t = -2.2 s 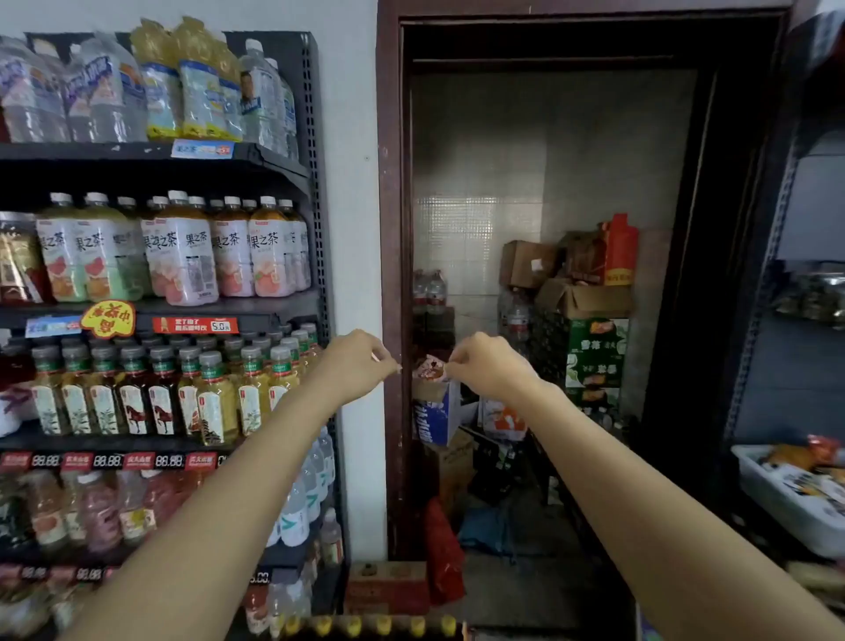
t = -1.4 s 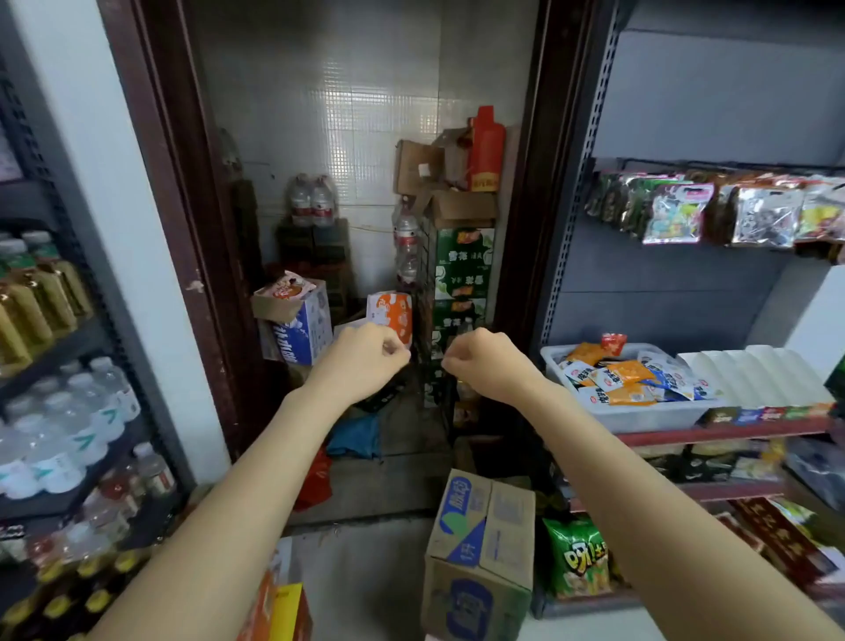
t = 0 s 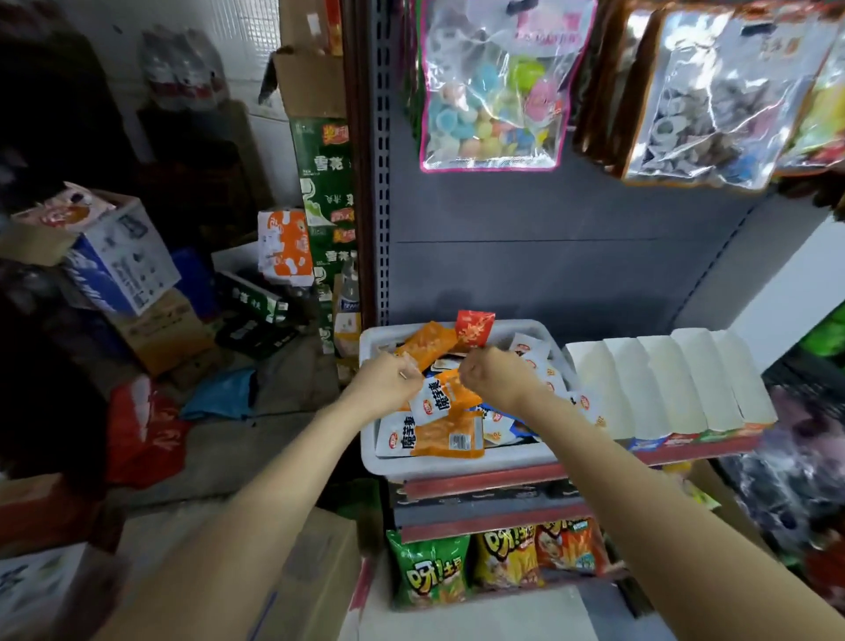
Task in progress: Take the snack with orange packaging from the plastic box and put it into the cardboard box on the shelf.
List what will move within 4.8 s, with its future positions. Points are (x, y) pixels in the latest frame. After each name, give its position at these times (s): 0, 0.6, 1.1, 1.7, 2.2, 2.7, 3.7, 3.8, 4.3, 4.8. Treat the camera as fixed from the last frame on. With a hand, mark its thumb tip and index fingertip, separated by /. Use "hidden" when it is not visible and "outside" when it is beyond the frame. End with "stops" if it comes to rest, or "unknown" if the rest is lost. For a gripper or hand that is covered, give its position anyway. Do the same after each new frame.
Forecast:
orange and white snack packet: (445, 395) (447, 397) (484, 352) (684, 313) (791, 320) (768, 326) (741, 356) (742, 360) (733, 357) (726, 355)
left hand: (418, 376)/(421, 390) (435, 398)/(409, 384) (483, 350)/(464, 337) (681, 299)/(683, 298) (781, 302)/(777, 300) (713, 331)/(708, 327) (719, 339)/(708, 325) (723, 338)/(712, 323) (714, 322)/(709, 327) (707, 323)/(708, 323)
right hand: (473, 374)/(475, 392) (469, 396)/(453, 365) (499, 359)/(494, 348) (681, 323)/(676, 317) (784, 324)/(782, 318) (762, 334)/(767, 313) (735, 341)/(730, 333) (735, 344)/(732, 336) (725, 334)/(726, 324) (720, 328)/(721, 326)

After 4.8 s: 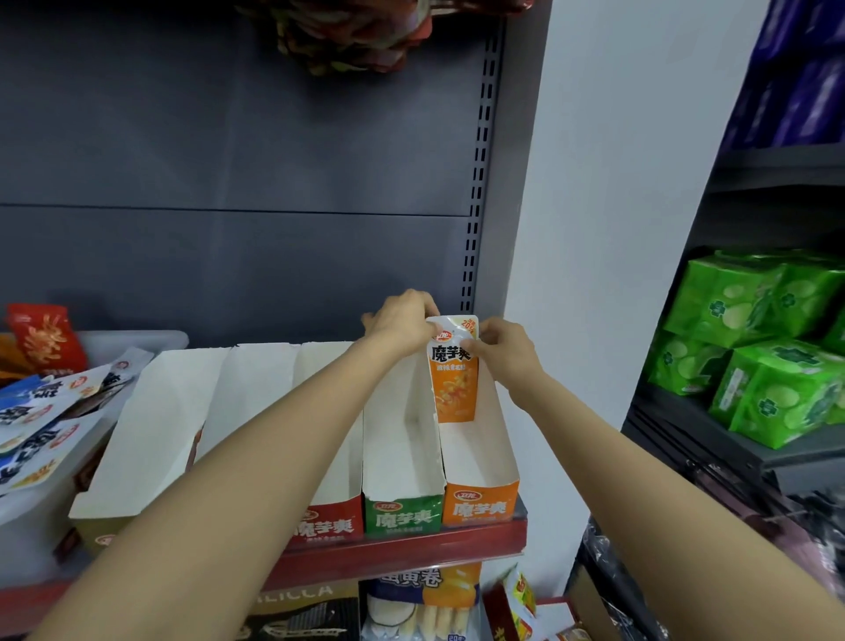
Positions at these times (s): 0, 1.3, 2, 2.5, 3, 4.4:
orange and white snack packet: outside outside outside outside hidden (445, 324)
left hand: (438, 325)/(436, 323) (436, 327)/(432, 319) (428, 310)/(423, 286) outside/(18, 383) outside (366, 327)/(364, 303)
right hand: (459, 333)/(468, 333) (458, 333)/(468, 325) (463, 326)/(473, 299) (116, 401)/(109, 382) outside (470, 291)/(485, 293)

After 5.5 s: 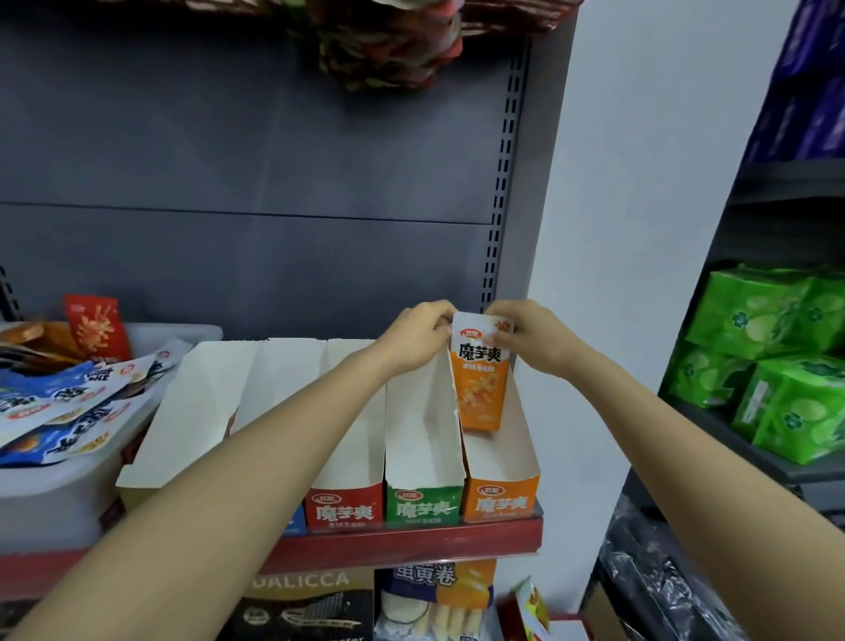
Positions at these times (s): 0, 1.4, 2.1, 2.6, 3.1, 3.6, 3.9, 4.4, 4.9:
orange and white snack packet: (481, 371) (441, 388) stops
orange and white snack packet: outside outside outside outside (59, 356) (289, 375) (369, 348) (500, 339) (483, 333)
left hand: (449, 323)/(460, 319) (53, 359)/(66, 337) outside outside (72, 427)/(69, 344) (306, 429)/(278, 334) (419, 395)/(420, 353) (454, 378)/(458, 352) (431, 420)/(413, 347)
right hand: (480, 334)/(484, 331) (147, 372)/(140, 360) outside outside (116, 346)/(80, 319) (318, 366)/(312, 331) (387, 337)/(372, 306) (499, 336)/(548, 270) (483, 332)/(498, 297)

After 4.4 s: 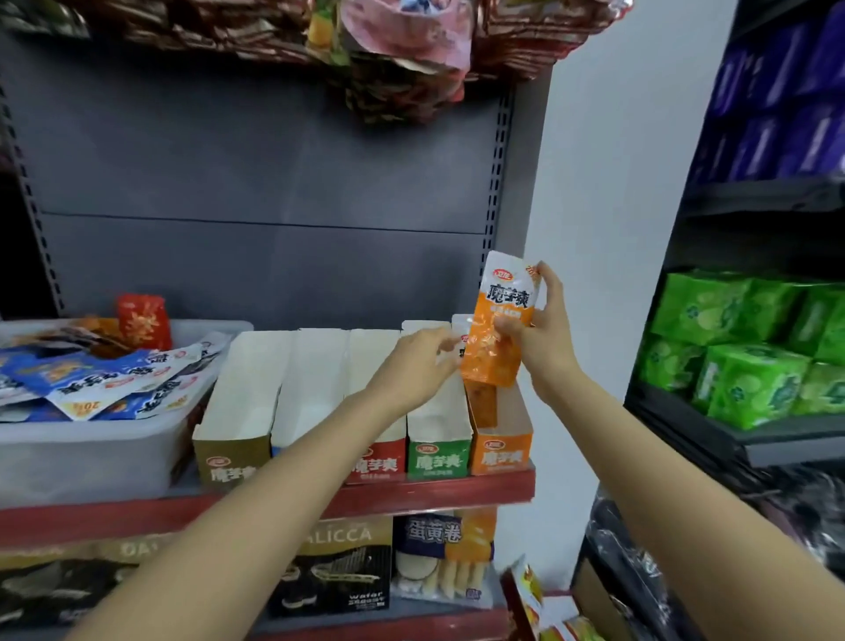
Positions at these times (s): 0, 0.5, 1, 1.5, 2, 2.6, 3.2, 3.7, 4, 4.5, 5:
orange and white snack packet: (499, 320) (484, 318) (480, 358) (481, 375) (478, 378) (470, 361) stops
orange and white snack packet: hidden hidden hidden hidden hidden hidden (42, 337) (65, 297) (216, 286) (463, 313) (493, 331)
left hand: (464, 351)/(465, 333) (443, 391)/(425, 333) (417, 383)/(420, 338) (417, 384)/(420, 340) (405, 351)/(412, 335) (54, 338)/(72, 330) (46, 377)/(26, 348) (85, 310)/(66, 266) (222, 297)/(213, 297) (450, 351)/(441, 312) (481, 381)/(478, 342)
right hand: (498, 319)/(535, 266) (483, 319)/(495, 291) (476, 352)/(485, 296) (477, 350)/(477, 320) (461, 344)/(456, 312) (119, 354)/(117, 321) (70, 335)/(72, 354) (131, 263)/(126, 288) (271, 253)/(272, 251) (476, 291)/(468, 285) (495, 308)/(500, 294)

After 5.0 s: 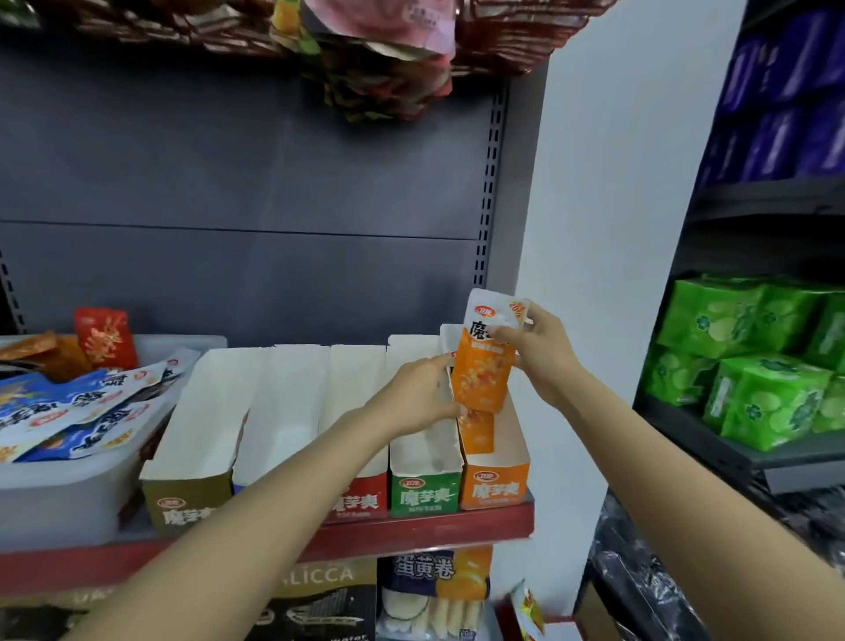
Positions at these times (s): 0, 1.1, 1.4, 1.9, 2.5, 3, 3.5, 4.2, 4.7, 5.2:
orange and white snack packet: (486, 350) (460, 403) (460, 403) (460, 403) (460, 403) (460, 403) (460, 403) hidden hidden hidden
orange and white snack packet: (26, 349) (26, 349) (26, 349) (52, 350) (84, 352) (122, 326) (323, 349) (483, 379) (475, 394) (477, 404)
left hand: (473, 406)/(470, 360) (391, 354)/(396, 329) (127, 341)/(142, 325) (27, 363)/(27, 362) (14, 357)/(26, 366) outside/(27, 324) (296, 370)/(294, 305) (466, 398)/(462, 377) (464, 402)/(458, 366) (442, 368)/(440, 349)
right hand: (488, 323)/(494, 307) (414, 354)/(405, 334) (208, 357)/(201, 343) (35, 387)/(78, 347) (34, 387)/(83, 389) (86, 296)/(77, 315) (314, 353)/(331, 287) (485, 372)/(493, 303) (472, 386)/(477, 324) (467, 367)/(471, 324)

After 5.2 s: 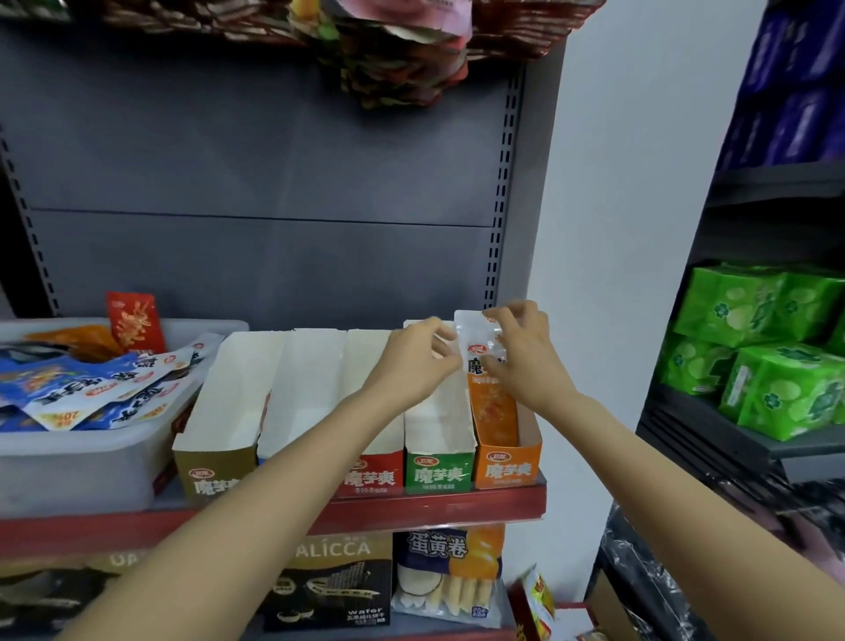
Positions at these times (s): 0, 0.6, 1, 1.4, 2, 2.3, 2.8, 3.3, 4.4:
orange and white snack packet: (490, 386) (468, 378) (468, 378) (468, 378) (468, 378) (468, 378) (468, 378) (468, 378) hidden
orange and white snack packet: (77, 341) (77, 341) (77, 341) (62, 325) (161, 319) (309, 323) (484, 336) (489, 347) (473, 378)
left hand: (456, 350)/(454, 332) (27, 323)/(44, 317) (29, 321)/(47, 299) (33, 322)/(34, 303) (182, 288)/(168, 299) (323, 322)/(302, 284) (476, 331)/(457, 263) (479, 333)/(474, 280) (238, 305)/(250, 299)
right hand: (480, 350)/(485, 308) (141, 333)/(142, 310) (86, 324)/(85, 304) (95, 302)/(77, 315) (206, 310)/(189, 314) (344, 340)/(347, 318) (493, 352)/(515, 288) (502, 357)/(507, 333) (285, 327)/(271, 313)

